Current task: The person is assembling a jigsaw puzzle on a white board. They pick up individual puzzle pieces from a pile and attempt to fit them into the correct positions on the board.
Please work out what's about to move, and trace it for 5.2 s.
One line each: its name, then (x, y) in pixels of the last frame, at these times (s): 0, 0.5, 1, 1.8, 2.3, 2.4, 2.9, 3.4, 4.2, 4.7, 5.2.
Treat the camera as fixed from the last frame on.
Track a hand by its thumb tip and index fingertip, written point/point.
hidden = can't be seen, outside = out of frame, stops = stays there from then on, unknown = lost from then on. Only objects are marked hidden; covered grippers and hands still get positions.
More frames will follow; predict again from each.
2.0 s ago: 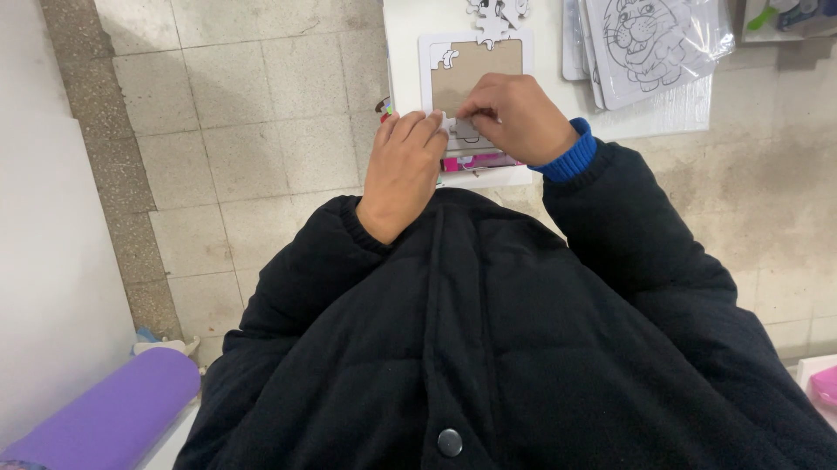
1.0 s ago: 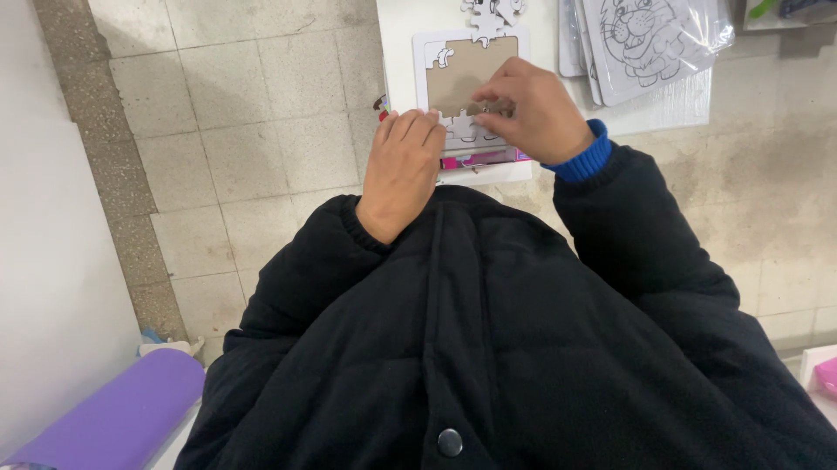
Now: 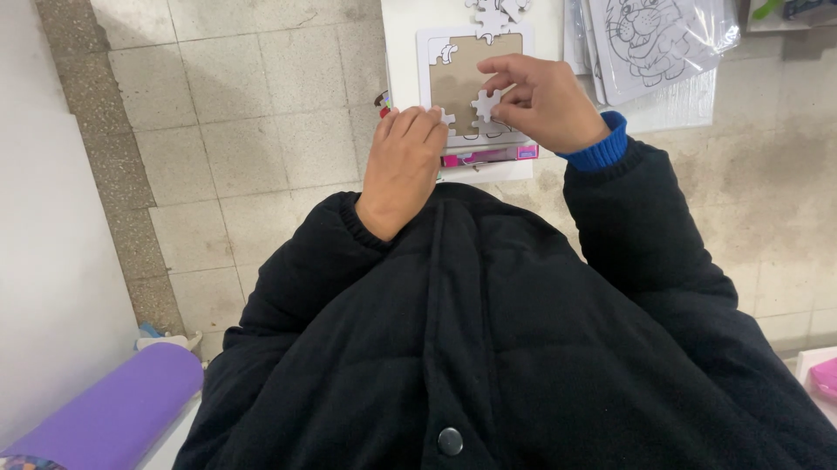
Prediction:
mostly blank white puzzle piece: (485, 104) (508, 69) (498, 73) outside hidden hidden hidden hidden hidden hidden hidden
white puzzle piece with a black eye: hidden hidden hidden (479, 8) (479, 8) (479, 8) (479, 8) (479, 8) (479, 8) outside outside
left hand: (434, 148)/(443, 125) (432, 148)/(441, 124) (461, 151)/(457, 101) (469, 153)/(472, 119) (470, 143)/(472, 112) (473, 148)/(477, 117) (469, 96)/(476, 49) (466, 41)/outside (447, 38)/(457, 3) (439, 42)/(454, 13) (428, 47)/(446, 14)
right hand: (498, 110)/(486, 67) (515, 72)/(511, 52) (508, 74)/(510, 64) (506, 3)/outside outside outside (511, 41)/outside (530, 18)/outside (511, 3)/outside (474, 22)/outside outside

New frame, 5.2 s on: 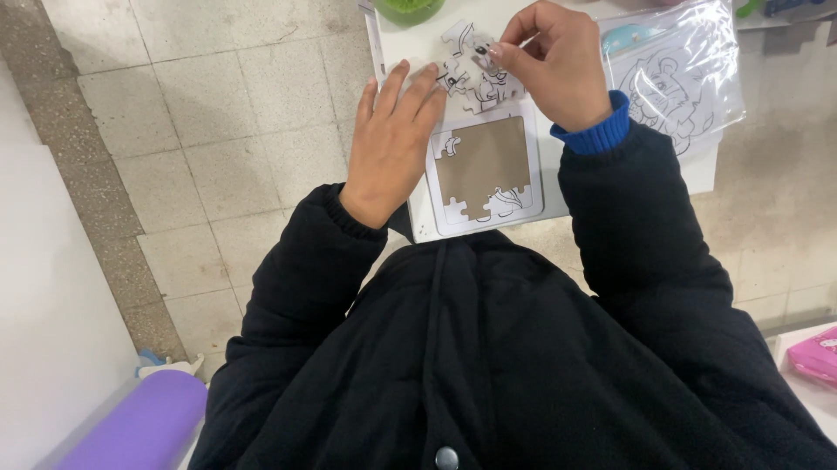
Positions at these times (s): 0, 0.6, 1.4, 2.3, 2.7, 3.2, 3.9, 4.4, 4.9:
white puzzle piece with a black eye: (481, 52) (468, 70) stops
white corner puzzle piece with black lines: hidden (485, 71) (492, 71) (506, 158) (493, 121) (491, 130) (500, 122) (501, 129) (503, 140)
left hand: (422, 122)/(439, 91) (421, 138)/(438, 100) (442, 137)/(451, 98) (462, 184)/(465, 161) (461, 189)/(462, 167) (458, 189)/(460, 175) (458, 188)/(462, 168) stops
right hand: (499, 52)/(511, 47) (510, 67)/(512, 42) (504, 62)/(507, 57) (515, 165)/(509, 148) (506, 119)/(497, 102) (511, 107)/(489, 90) (511, 123)/(508, 103) (505, 120)/(515, 99) (510, 136)/(497, 108)

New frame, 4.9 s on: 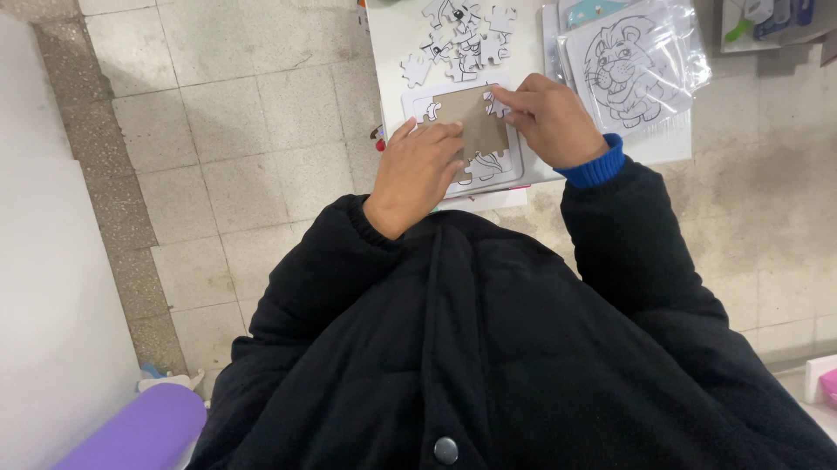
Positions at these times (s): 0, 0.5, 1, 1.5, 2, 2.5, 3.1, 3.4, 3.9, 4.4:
white corner puzzle piece with black lines: (496, 103) (490, 96) (491, 95) (491, 93) (487, 121) stops
left hand: (459, 167)/(462, 145) (458, 166)/(461, 145) (459, 167)/(461, 146) (459, 169)/(460, 148) (454, 176)/(459, 139) (425, 175)/(409, 120) (416, 158)/(405, 126) (407, 152)/(402, 128) (410, 152)/(409, 127) (410, 140)/(407, 140)
right hand: (506, 119)/(492, 93) (506, 111)/(488, 98) (503, 116)/(485, 102) (495, 112)/(489, 99) (519, 115)/(513, 96) (506, 133)/(501, 110) (476, 135)/(479, 128) (457, 169)/(462, 142) (449, 155)/(458, 139) (462, 145)/(460, 118)

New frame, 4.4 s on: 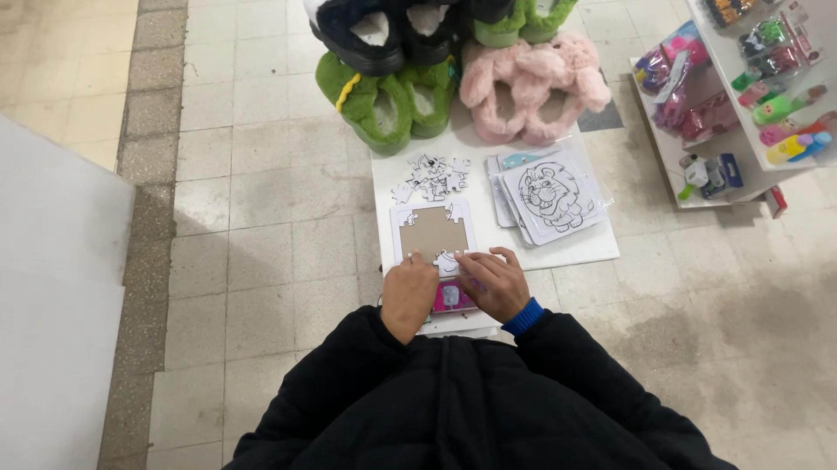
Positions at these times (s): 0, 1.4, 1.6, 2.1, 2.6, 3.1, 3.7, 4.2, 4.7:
left hand: (424, 276)/(421, 277) (425, 266)/(421, 267) (425, 266)/(421, 266) (420, 262)/(417, 260) stops

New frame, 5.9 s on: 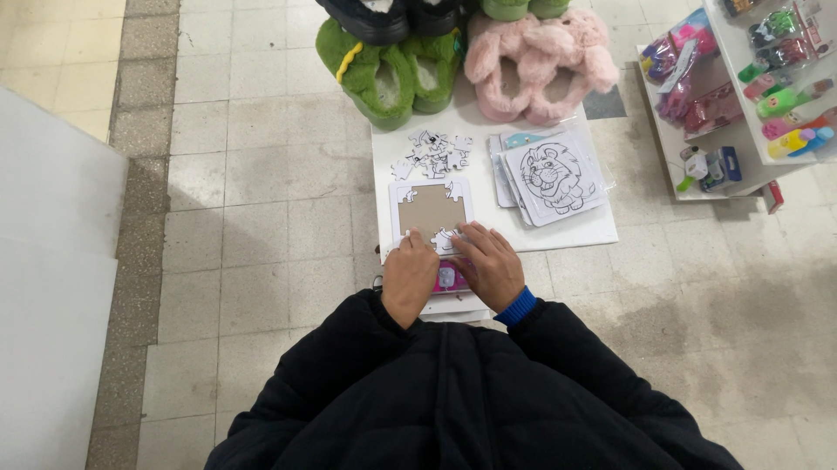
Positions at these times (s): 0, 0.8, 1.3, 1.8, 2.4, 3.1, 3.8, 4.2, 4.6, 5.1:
left hand: (423, 256)/(418, 250) (422, 260)/(418, 256) (422, 258)/(419, 256) (423, 260)/(420, 259) (419, 259)/(417, 252) (413, 262)/(413, 250) (423, 280)/(430, 264) (422, 280)/(431, 263) (422, 275)/(428, 253) (424, 273)/(427, 248)
right hand: (453, 261)/(456, 240) (456, 261)/(463, 246) (455, 267)/(454, 240) (452, 267)/(453, 236) (442, 275)/(443, 242) (447, 269)/(445, 242) (452, 261)/(451, 243) (464, 226)/(456, 207) (463, 230)/(454, 208) (472, 226)/(461, 204)

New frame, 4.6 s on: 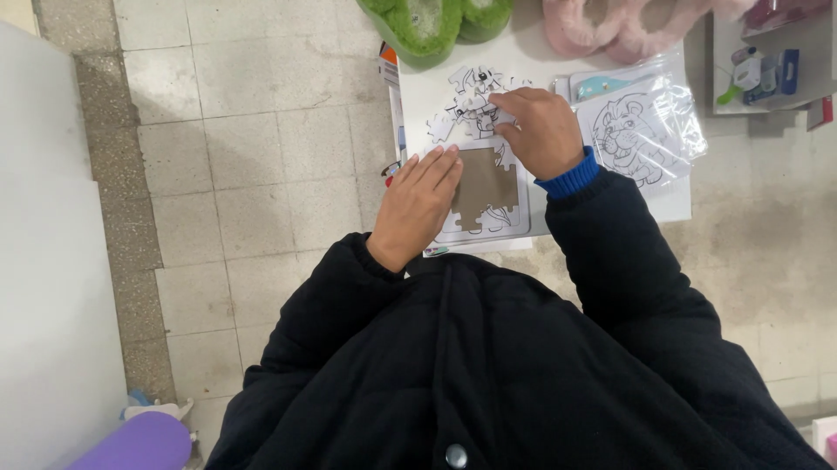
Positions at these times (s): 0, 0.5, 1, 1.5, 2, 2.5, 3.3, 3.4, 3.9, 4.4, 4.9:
white puzzle piece with faint lines: (502, 117) (508, 127) (468, 166) (468, 191) (458, 200) (462, 199) (463, 201) (463, 201) (466, 195) (466, 194) (480, 182)
left hand: (448, 190)/(457, 161) (451, 188)/(458, 158) (459, 175)/(458, 149) (445, 182)/(450, 172) (442, 201)/(447, 197) (441, 204)/(445, 203) (438, 209)/(439, 210) (439, 209)/(442, 208) (437, 212)/(443, 211) (439, 208)/(448, 199) (443, 209)/(454, 200)
right hand: (500, 130)/(492, 99) (515, 126)/(504, 95) (486, 162)/(476, 134) (481, 187)/(463, 169) (470, 195)/(451, 171) (471, 194)/(453, 175) (487, 185)/(477, 160) (481, 192)/(471, 168) (461, 209)/(453, 173) (465, 207)/(453, 173) (485, 189)/(475, 175)

